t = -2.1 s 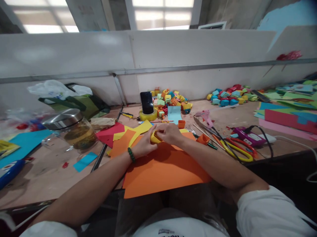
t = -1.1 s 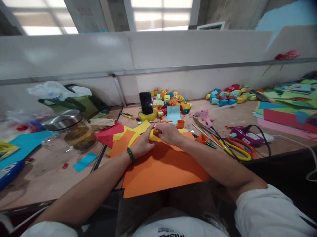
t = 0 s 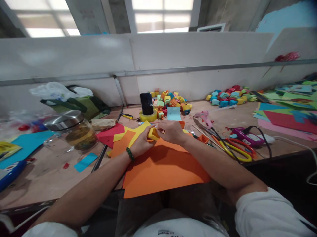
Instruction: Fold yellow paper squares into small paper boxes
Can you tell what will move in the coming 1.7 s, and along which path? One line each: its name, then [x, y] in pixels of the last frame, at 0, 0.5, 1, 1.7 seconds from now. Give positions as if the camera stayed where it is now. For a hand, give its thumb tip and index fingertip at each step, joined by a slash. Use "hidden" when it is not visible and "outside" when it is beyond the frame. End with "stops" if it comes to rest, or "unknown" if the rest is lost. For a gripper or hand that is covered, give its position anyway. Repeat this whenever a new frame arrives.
left hand: [156, 141]/[156, 126] [154, 143]/[157, 134] [157, 146]/[159, 137] [158, 141]/[157, 123]
right hand: [158, 130]/[159, 132] [158, 133]/[154, 131] [157, 141]/[158, 143] [156, 136]/[161, 140]

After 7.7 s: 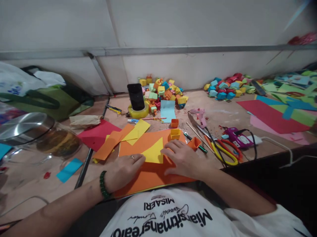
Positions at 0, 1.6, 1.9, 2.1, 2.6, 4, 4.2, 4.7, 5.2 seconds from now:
yellow paper square: [155, 153] [151, 157] [152, 161] [156, 167] [159, 164] [158, 155] [156, 157] stops
left hand: [135, 162]/[144, 160] [141, 151]/[142, 149] [133, 160]/[137, 142] [132, 172]/[152, 163] [145, 166]/[149, 171] [156, 150]/[155, 153] [155, 147]/[155, 151] [154, 146]/[153, 154] [154, 145]/[151, 152]
right hand: [162, 166]/[162, 153] [166, 158]/[161, 162] [175, 164]/[166, 165] [179, 163]/[165, 164] [174, 170]/[167, 170] [162, 151]/[160, 144] [160, 153]/[158, 148] [159, 152]/[157, 148] [160, 151]/[156, 144]

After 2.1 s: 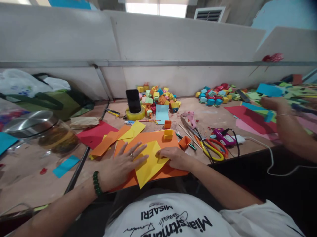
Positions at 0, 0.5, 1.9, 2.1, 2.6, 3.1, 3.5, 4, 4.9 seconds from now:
yellow paper square: [149, 163] [152, 160] [151, 151] [149, 153] [147, 153] [147, 153] [150, 154] [152, 154] [152, 150]
left hand: [126, 166]/[146, 159] [138, 162]/[142, 167] [149, 146]/[148, 149] [148, 143]/[149, 148] [147, 142]/[146, 150] [147, 141]/[145, 149] [145, 146]/[151, 147] [141, 160]/[149, 164] [144, 165]/[145, 167]
right hand: [171, 160]/[158, 160] [165, 165]/[159, 166] [155, 148]/[153, 142] [152, 149]/[151, 146] [152, 149]/[150, 145] [153, 148]/[150, 142] [157, 149]/[151, 140] [158, 149]/[154, 145] [153, 164]/[155, 167]

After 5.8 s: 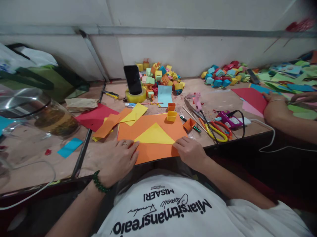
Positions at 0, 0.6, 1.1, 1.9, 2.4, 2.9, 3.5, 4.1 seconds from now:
yellow paper square: [155, 136] [155, 136] [158, 134] [157, 137] [155, 141] [161, 136] [161, 138] [161, 133]
left hand: [137, 151]/[138, 144] [139, 150]/[138, 143] [144, 139]/[145, 139] [145, 144]/[153, 143] [144, 153]/[148, 157] [151, 140]/[149, 142] [159, 135]/[154, 132] [162, 127]/[158, 134]
right hand: [176, 144]/[168, 146] [183, 148]/[175, 148] [181, 140]/[171, 137] [170, 142]/[163, 145] [174, 140]/[168, 143] [169, 141]/[171, 145] [172, 138]/[173, 140] [168, 133]/[165, 124]

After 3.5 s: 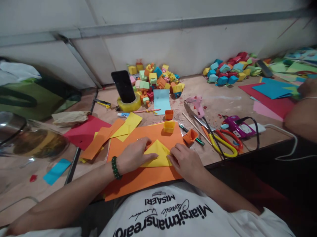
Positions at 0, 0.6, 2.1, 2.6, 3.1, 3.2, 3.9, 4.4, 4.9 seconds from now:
yellow paper square: [158, 155] [157, 153] [155, 152] [155, 154] [154, 153] [153, 154] [148, 159] [147, 152] [149, 155]
left hand: [155, 152]/[150, 147] [157, 148]/[153, 154] [144, 169]/[155, 163] [128, 167]/[131, 159] [138, 166]/[138, 157] [137, 168]/[136, 166] [127, 175]/[143, 167] [135, 156]/[129, 161] [135, 155]/[126, 161]
right hand: [171, 154]/[172, 157] [166, 151]/[161, 140] [168, 166]/[164, 168] [187, 162]/[179, 166] [160, 159]/[160, 139] [158, 158]/[157, 136] [172, 168]/[158, 166] [161, 150]/[165, 153] [158, 153]/[162, 150]

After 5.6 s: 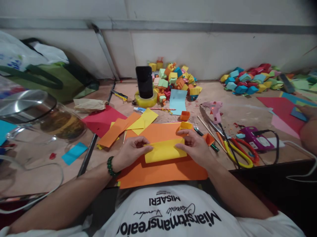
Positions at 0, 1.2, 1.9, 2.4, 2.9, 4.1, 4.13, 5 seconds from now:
left hand: [153, 148]/[149, 149] [153, 145]/[147, 149] [148, 145]/[147, 147] [158, 162]/[162, 152] [152, 141]/[150, 139] [150, 142]/[146, 147] stops
right hand: [176, 143]/[177, 135] [179, 143]/[179, 132] [177, 148]/[171, 135] [176, 148]/[170, 135] [180, 146]/[179, 133] [179, 145]/[177, 133] [179, 145]/[177, 133] [177, 146]/[172, 134]

